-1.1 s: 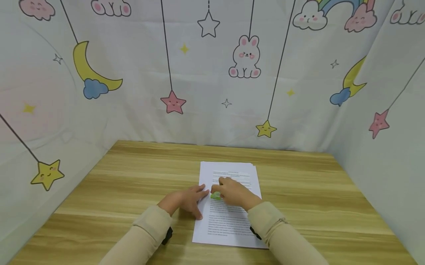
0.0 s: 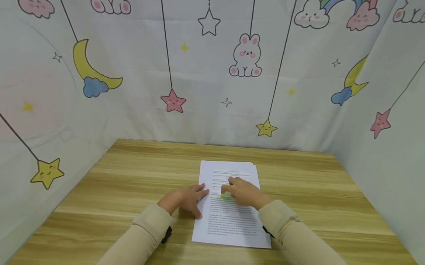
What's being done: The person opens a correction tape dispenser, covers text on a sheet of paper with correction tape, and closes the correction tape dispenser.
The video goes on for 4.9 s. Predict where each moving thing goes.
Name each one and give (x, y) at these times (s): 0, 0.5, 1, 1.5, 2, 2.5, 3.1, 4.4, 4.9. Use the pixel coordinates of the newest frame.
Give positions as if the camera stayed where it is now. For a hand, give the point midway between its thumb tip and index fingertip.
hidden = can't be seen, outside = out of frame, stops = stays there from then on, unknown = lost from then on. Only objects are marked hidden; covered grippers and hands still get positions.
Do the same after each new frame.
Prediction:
green correction tape dispenser: (227, 196) (236, 196) (241, 196) (249, 196) (246, 197) (251, 198) (261, 198) (233, 195) (219, 196)
right hand: (223, 193) (232, 194) (237, 192) (245, 193) (243, 195) (248, 195) (257, 195) (229, 193) (216, 194)

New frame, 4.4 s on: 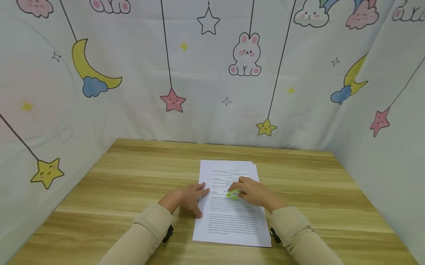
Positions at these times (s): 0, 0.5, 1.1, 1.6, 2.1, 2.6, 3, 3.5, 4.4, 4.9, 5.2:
green correction tape dispenser: (233, 194) (219, 196) (217, 196) (216, 197) (219, 197) (225, 197) (231, 198) (234, 196) (243, 199) stops
right hand: (229, 192) (216, 193) (213, 194) (213, 195) (216, 194) (221, 195) (227, 195) (232, 193) (239, 196) stops

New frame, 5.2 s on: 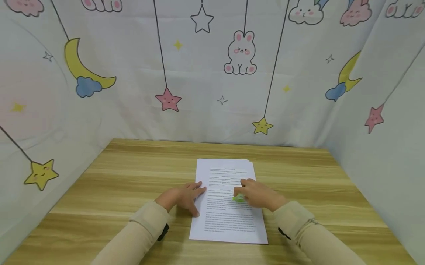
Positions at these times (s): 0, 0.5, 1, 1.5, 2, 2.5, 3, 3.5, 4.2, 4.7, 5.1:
green correction tape dispenser: (240, 197) (249, 198) (258, 199) (258, 198) (245, 195) (227, 198) (223, 198) (223, 199) (229, 200) (235, 199) (241, 200)
right hand: (236, 195) (246, 195) (254, 196) (256, 195) (241, 192) (223, 195) (220, 196) (220, 196) (226, 197) (232, 197) (238, 197)

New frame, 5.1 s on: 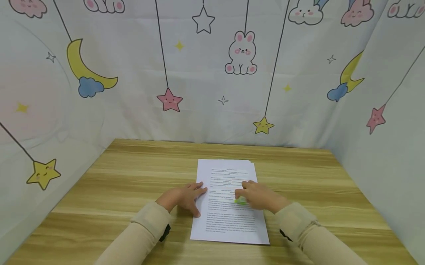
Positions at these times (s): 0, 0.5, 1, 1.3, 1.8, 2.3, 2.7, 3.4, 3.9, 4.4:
green correction tape dispenser: (241, 199) (245, 200) (249, 194) (244, 201) (241, 201) (244, 202) (243, 202) (253, 202) (258, 203) (260, 203)
right hand: (238, 197) (242, 197) (246, 193) (239, 198) (237, 198) (239, 198) (240, 200) (250, 200) (255, 200) (256, 199)

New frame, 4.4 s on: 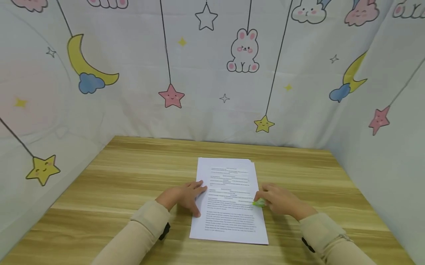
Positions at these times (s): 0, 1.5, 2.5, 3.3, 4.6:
green correction tape dispenser: (260, 202) (229, 194) (214, 199) (218, 201) (234, 202)
right hand: (256, 199) (225, 192) (210, 196) (215, 198) (230, 198)

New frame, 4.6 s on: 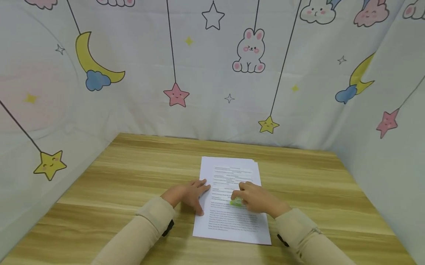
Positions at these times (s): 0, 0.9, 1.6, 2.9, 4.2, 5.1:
green correction tape dispenser: (237, 202) (247, 204) (245, 203) (261, 204) (226, 202) (228, 202)
right hand: (233, 197) (244, 201) (242, 200) (258, 200) (223, 198) (225, 200)

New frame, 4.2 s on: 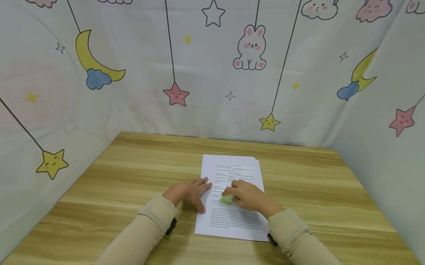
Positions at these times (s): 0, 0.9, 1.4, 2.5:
green correction tape dispenser: (227, 199) (229, 200) (241, 201) (249, 202)
right hand: (224, 196) (226, 198) (237, 198) (247, 199)

